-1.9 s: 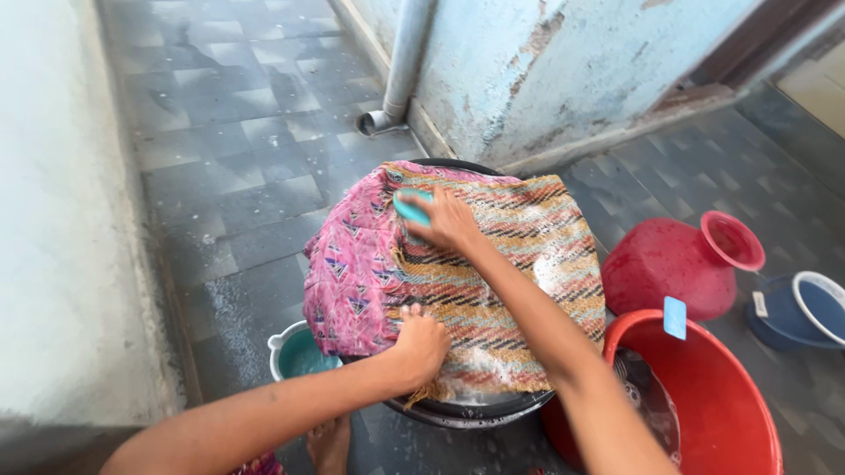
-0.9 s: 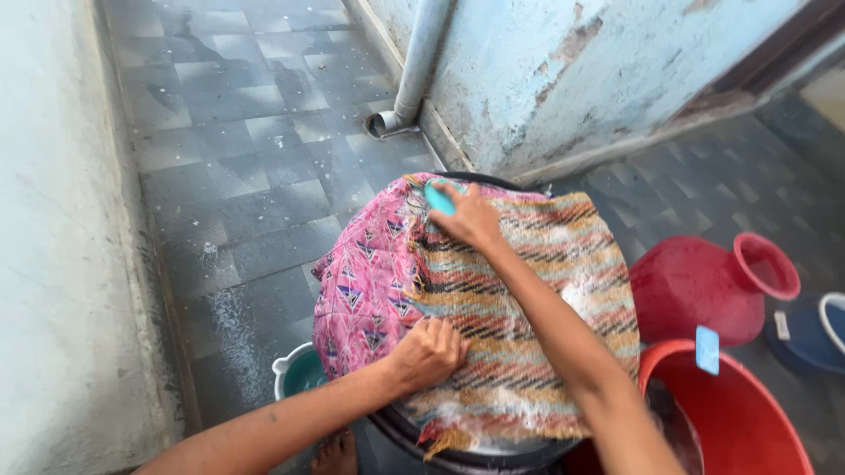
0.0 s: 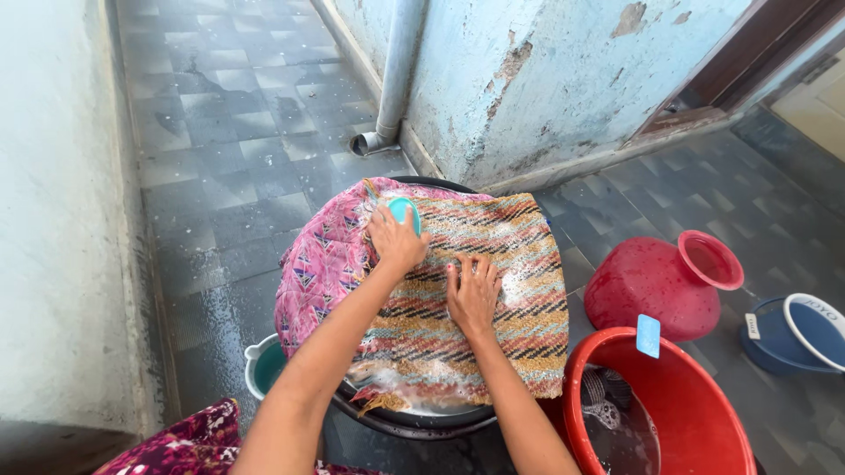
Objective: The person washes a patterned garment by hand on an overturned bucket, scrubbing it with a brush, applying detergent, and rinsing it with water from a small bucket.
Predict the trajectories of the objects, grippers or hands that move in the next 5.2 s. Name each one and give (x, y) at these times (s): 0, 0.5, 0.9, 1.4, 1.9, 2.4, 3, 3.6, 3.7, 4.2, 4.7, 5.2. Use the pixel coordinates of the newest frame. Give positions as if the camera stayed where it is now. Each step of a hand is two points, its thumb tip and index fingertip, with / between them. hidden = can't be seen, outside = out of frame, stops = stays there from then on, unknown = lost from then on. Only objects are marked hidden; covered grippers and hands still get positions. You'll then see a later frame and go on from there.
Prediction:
teal scrubbing brush: (404, 216) (403, 215) (354, 212) (372, 226) (395, 248) (338, 259) (389, 302) (395, 285) (361, 269) (361, 228) (410, 248) (424, 279)
striped woven mat: (462, 297) (460, 296) (456, 293) (460, 292) (459, 286) (458, 289) (451, 280) (453, 285) (453, 289) (458, 289) (458, 290) (449, 293)
left hand: (427, 236)/(406, 204) (429, 247)/(420, 215) (383, 225)/(365, 201) (390, 250)/(372, 224) (407, 259)/(386, 237) (375, 273)/(347, 249) (407, 306)/(371, 292) (415, 302)/(395, 273) (382, 276)/(356, 250) (390, 242)/(359, 213) (434, 260)/(401, 232) (381, 265)/(380, 240)
right hand: (450, 266)/(458, 259) (446, 266)/(456, 252) (446, 267)/(456, 254) (450, 269)/(460, 257) (451, 271)/(460, 261) (456, 272)/(463, 265) (458, 281)/(464, 267) (456, 289)/(464, 274) (458, 290)/(466, 276) (460, 292)/(467, 277) (451, 284)/(453, 274) (408, 300)/(428, 259)

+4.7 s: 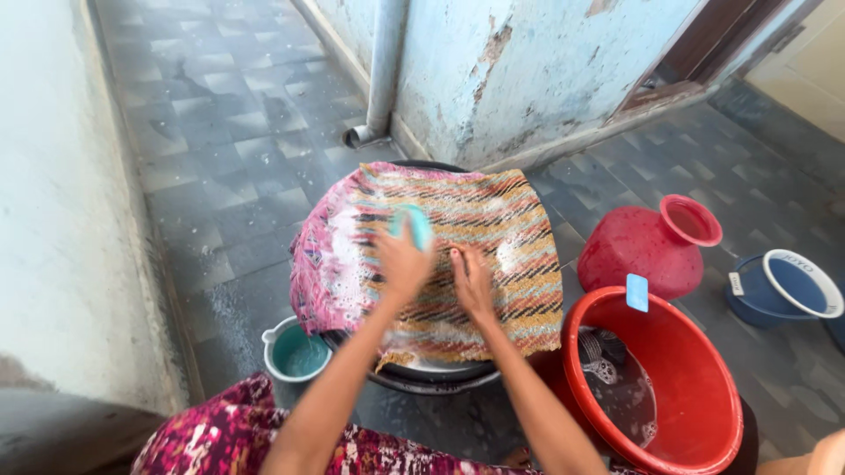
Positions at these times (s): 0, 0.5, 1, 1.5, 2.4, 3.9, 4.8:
teal scrubbing brush: (412, 227) (427, 255) (417, 255) (462, 203) (428, 179) (490, 250) (414, 270)
striped woven mat: (459, 264) (451, 267) (455, 266) (455, 267) (453, 257) (462, 262) (452, 245)
left hand: (435, 237)/(402, 213) (386, 246)/(383, 223) (382, 246)/(377, 222) (380, 246)/(375, 222) (378, 244)/(370, 219) (391, 177)/(385, 181) (368, 230)/(371, 217)
right hand: (452, 259)/(453, 250) (413, 275)/(429, 237) (423, 258)/(435, 226) (442, 215)/(461, 195) (413, 197)/(430, 174) (474, 264)/(493, 241) (395, 287)/(418, 260)

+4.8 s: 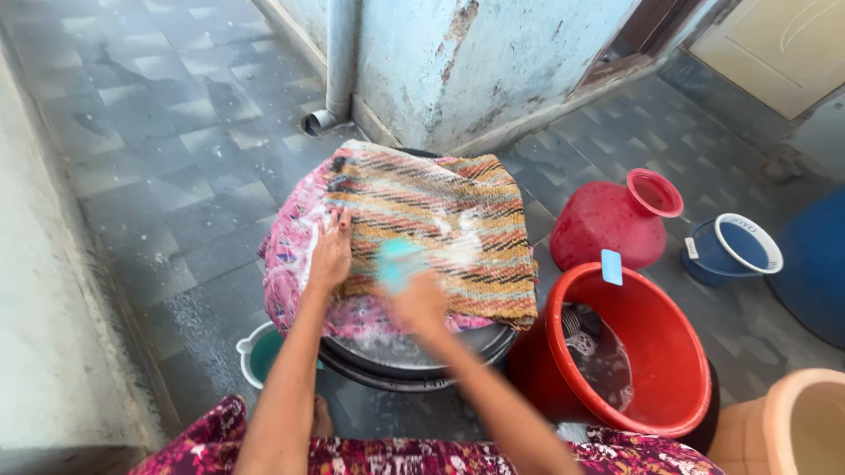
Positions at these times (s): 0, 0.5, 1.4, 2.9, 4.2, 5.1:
teal scrubbing brush: (397, 265) (358, 292) (351, 266) (438, 248) (512, 262) (468, 236)
striped woven mat: (433, 235) (426, 237) (429, 240) (428, 232) (441, 232) (399, 220)
left hand: (346, 227)/(346, 212) (330, 221)/(330, 202) (286, 215)/(316, 201) (318, 212)/(325, 202) (374, 203)/(362, 191) (353, 234)/(340, 208)
right hand: (380, 284)/(400, 254) (350, 311)/(370, 274) (346, 283)/(368, 251) (417, 262)/(440, 237) (493, 267)/(520, 245) (439, 249)/(466, 228)

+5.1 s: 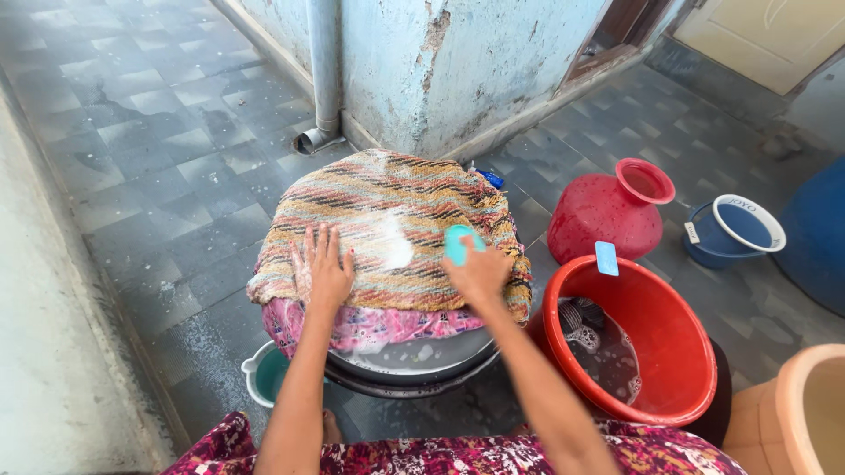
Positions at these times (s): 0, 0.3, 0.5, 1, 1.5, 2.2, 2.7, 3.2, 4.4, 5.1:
teal scrubbing brush: (462, 245) (428, 242) (407, 245) (351, 250) (343, 242) (527, 251) (524, 264) (545, 191) (492, 224) (521, 238)
left hand: (349, 252)/(334, 228) (348, 253)/(338, 231) (348, 254)/(339, 230) (312, 241)/(317, 233) (299, 234)/(314, 228) (389, 275)/(360, 240) (433, 308)/(424, 276) (405, 265)/(411, 259) (365, 253)/(340, 225) (451, 263)/(452, 253)
right hand: (434, 261)/(460, 238) (406, 270)/(424, 241) (388, 266)/(410, 237) (349, 259)/(369, 232) (341, 254)/(353, 224) (512, 251)/(535, 252) (509, 267)/(536, 266) (543, 173)/(535, 180) (478, 236)/(495, 217) (515, 233)/(519, 222)

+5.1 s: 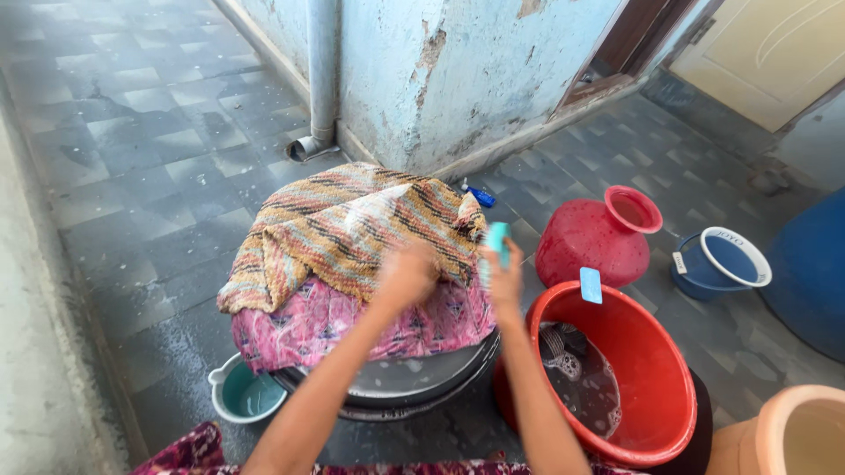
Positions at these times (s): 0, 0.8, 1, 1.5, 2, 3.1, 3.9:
teal scrubbing brush: (494, 251) (464, 258) (402, 289) (371, 284) (381, 293) (439, 242) (365, 309)
striped woven mat: (359, 235) (356, 238) (357, 237) (350, 250) (350, 259) (350, 260) (344, 264)
left hand: (423, 274)/(425, 264) (361, 286)/(355, 257) (375, 308)/(368, 279) (341, 301)/(337, 293) (347, 263)/(324, 255) (315, 253)/(302, 256) (288, 257)/(279, 262)
right hand: (487, 246)/(493, 235) (433, 269)/(459, 250) (387, 310)/(410, 281) (354, 306)/(375, 272) (366, 310)/(392, 278) (419, 254)/(447, 235) (355, 330)/(377, 291)

